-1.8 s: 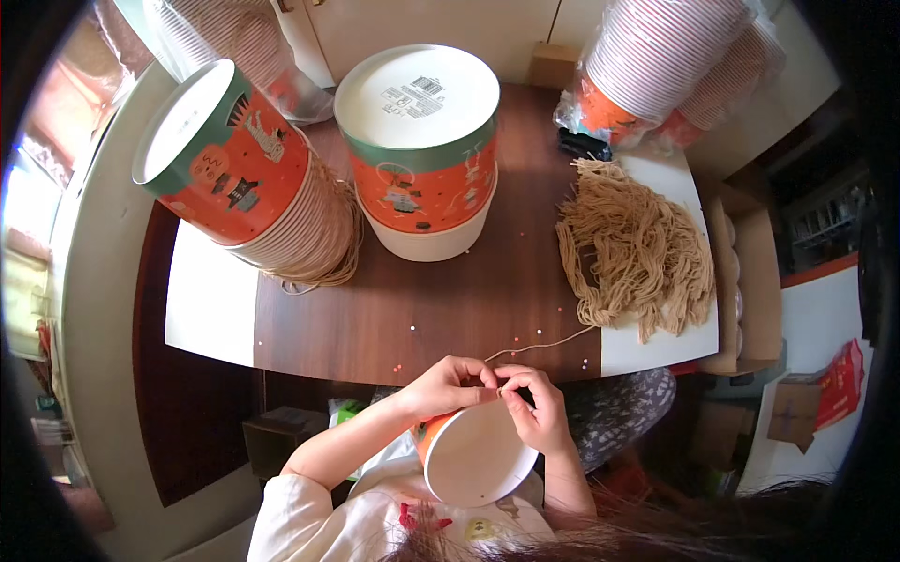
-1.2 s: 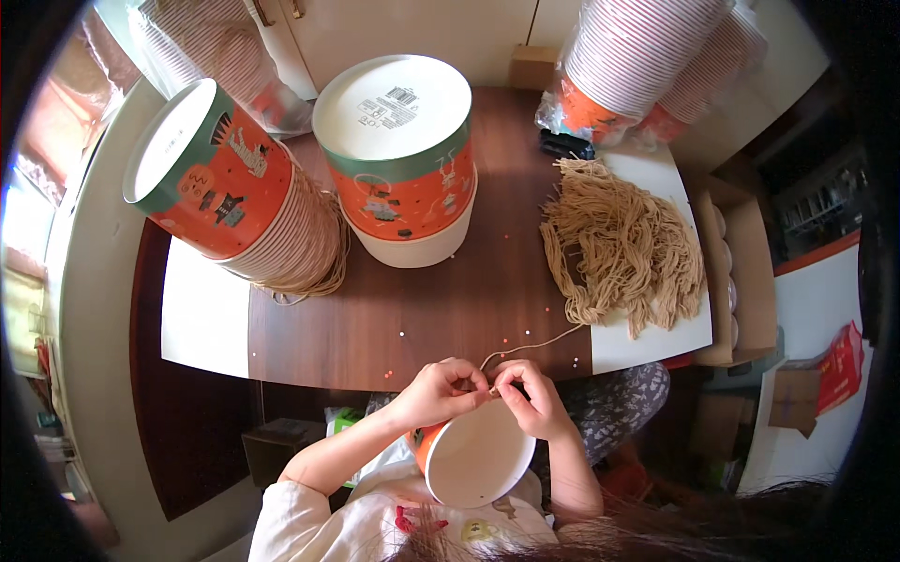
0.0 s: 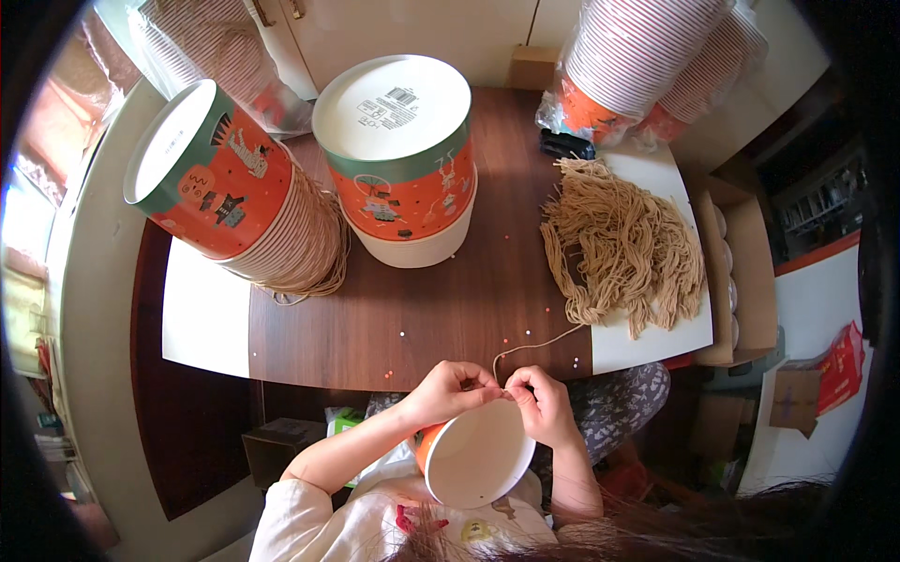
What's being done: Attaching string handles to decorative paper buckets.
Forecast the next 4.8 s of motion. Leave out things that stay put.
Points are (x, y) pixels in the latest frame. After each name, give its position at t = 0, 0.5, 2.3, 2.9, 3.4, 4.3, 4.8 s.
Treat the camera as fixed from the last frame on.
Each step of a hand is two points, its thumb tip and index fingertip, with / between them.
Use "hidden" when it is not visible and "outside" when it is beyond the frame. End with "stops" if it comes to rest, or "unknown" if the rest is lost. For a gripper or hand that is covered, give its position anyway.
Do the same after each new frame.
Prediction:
tan twine string: (529, 346) (530, 346) (534, 358) (546, 363) (547, 360) (574, 444) (560, 410)
left hand: (494, 391)/(495, 393) (492, 394)/(494, 397) (491, 398)/(488, 387) (484, 400)/(485, 388) (484, 400)/(486, 393) (448, 399)/(450, 389) (506, 401)/(505, 396)
right hand: (509, 385)/(514, 383) (512, 382)/(515, 385) (530, 372)/(557, 366) (526, 383)/(547, 372) (524, 383)/(548, 373) (728, 496)/(714, 504) (582, 504)/(592, 475)

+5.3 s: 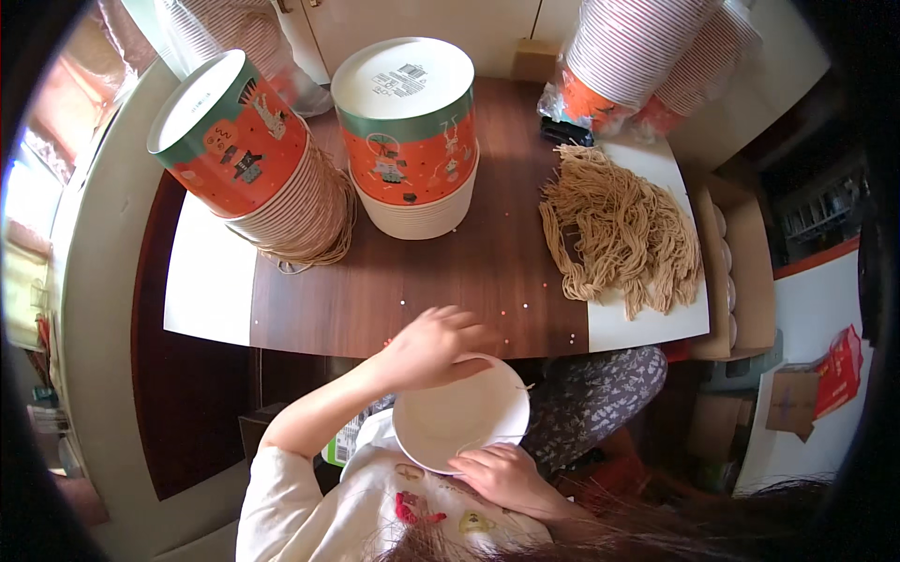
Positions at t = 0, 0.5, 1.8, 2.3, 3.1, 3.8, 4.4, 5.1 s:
orange and green paper bucket: (460, 413) (455, 412) (438, 414) (443, 414) (443, 412) (450, 415) stops
tan twine string: (529, 388) (521, 461) (513, 427) (520, 424) (519, 423) (472, 412) stops
left hand: (483, 364)/(490, 342) (427, 427)/(441, 399) (490, 492)/(461, 489) (494, 497)/(466, 494) (478, 510)/(453, 504) (381, 432)/(379, 428) (384, 435)/(388, 429) (388, 440)/(391, 431)
right hand: (460, 475)/(455, 463) (514, 473)/(512, 467) (493, 472)/(487, 460) (493, 464)/(490, 456) (501, 462)/(495, 451) (429, 441)/(430, 429) (422, 438)/(425, 431) (422, 435)/(423, 428)

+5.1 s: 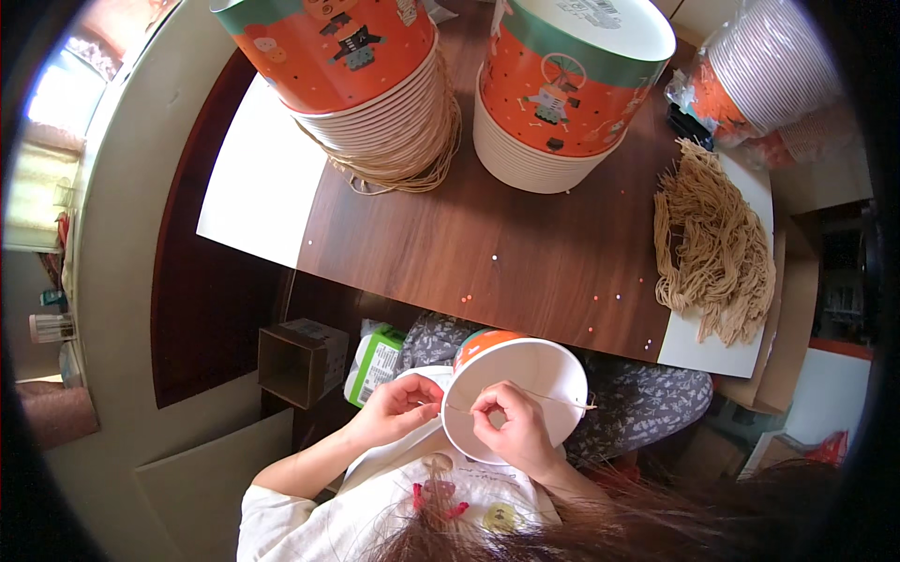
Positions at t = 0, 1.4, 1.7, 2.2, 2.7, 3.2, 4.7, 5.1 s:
orange and green paper bucket: (512, 398) (514, 396) (513, 397) (514, 398) (511, 389) (526, 395) stops
tan twine string: (537, 396) (526, 394) (511, 407) (524, 371) (526, 356) (541, 372) (556, 385) (568, 394)
left hand: (435, 408)/(440, 397) (439, 420)/(442, 412) (430, 422)/(429, 423) (437, 370)/(439, 376) (422, 342)/(421, 351) (455, 374)/(466, 368) (459, 381)/(455, 379) (464, 387)/(460, 381)
right hand: (476, 411)/(481, 405) (471, 433)/(463, 408) (483, 426)/(484, 388) (495, 381)/(488, 347) (485, 378)/(484, 356) (494, 389)/(476, 371) (454, 422)/(448, 406) (470, 398)/(479, 386)

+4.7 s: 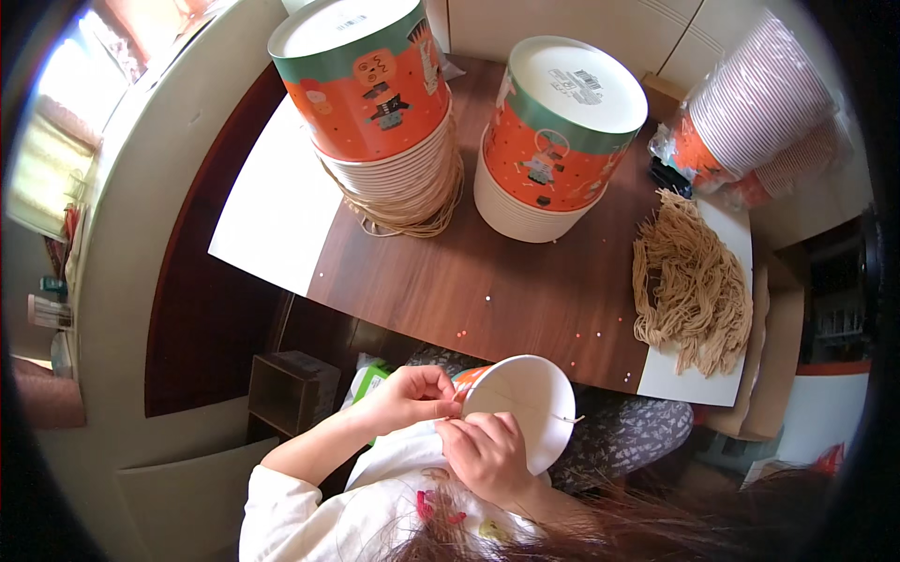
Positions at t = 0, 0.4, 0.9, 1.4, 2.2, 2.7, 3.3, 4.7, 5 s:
left hand: (454, 404)/(450, 403) (458, 409)/(454, 405) (450, 398)/(445, 400) (450, 424)/(451, 414) (453, 423)/(454, 413) (454, 421)/(455, 411) (458, 421)/(459, 421) (457, 421)/(460, 420) (458, 421)/(459, 413)
right hand: (448, 441)/(444, 425) (464, 420)/(472, 408) (466, 421)/(468, 418) (467, 420)/(472, 416) (469, 419)/(474, 415) (468, 420)/(471, 415) (471, 421)/(475, 415) stops

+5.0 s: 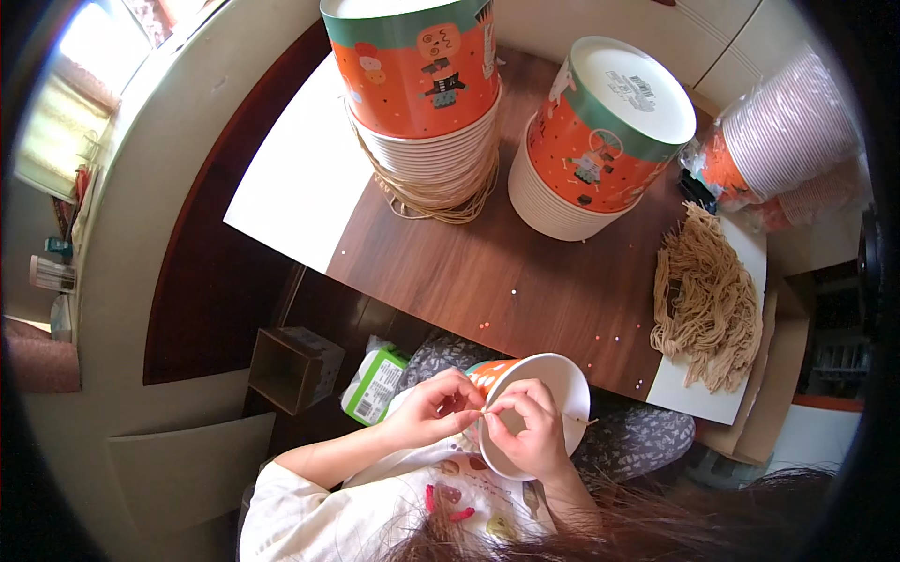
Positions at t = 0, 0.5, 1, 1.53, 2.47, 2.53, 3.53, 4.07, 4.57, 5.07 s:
tan twine string: (568, 414) (570, 415) (570, 416) (569, 415) (568, 415) (568, 415) (492, 416) stops

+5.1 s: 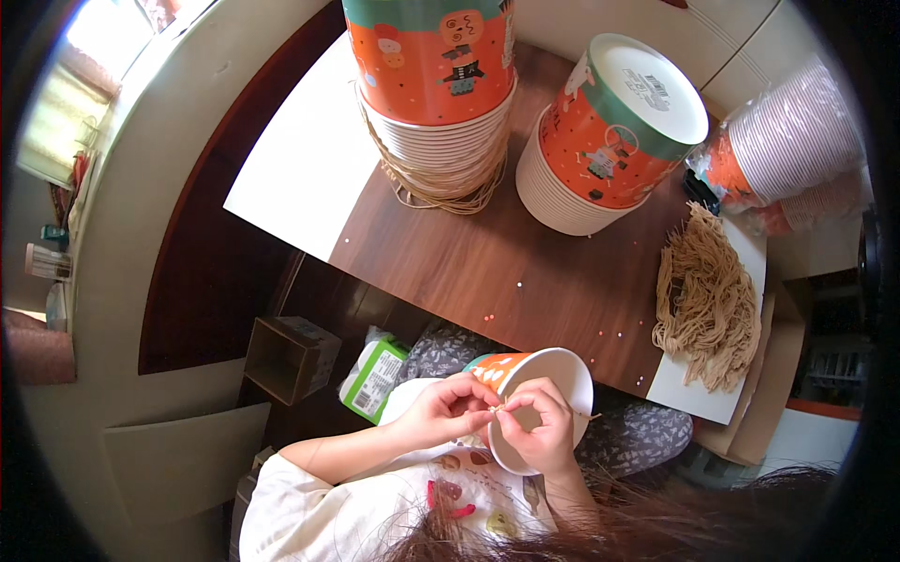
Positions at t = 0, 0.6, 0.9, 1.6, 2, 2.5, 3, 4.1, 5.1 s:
tan twine string: (501, 407) (500, 407) (502, 406) (500, 406) (499, 403) (495, 401) (504, 401) (501, 386) (506, 397)
left hand: (490, 413)/(495, 405) (494, 413)/(495, 407) (492, 412)/(493, 406) (492, 408)/(491, 406) (488, 399)/(489, 402) (490, 404)/(494, 407) (496, 409)/(496, 397) (494, 393)/(494, 390) (494, 404)/(490, 396)
right hand: (500, 412)/(509, 409) (498, 414)/(508, 405) (502, 409)/(510, 406) (501, 407)/(510, 404) (503, 410)/(510, 398) (497, 414)/(501, 403) (507, 402)/(512, 395) (504, 398)/(514, 382) (505, 402)/(514, 389)

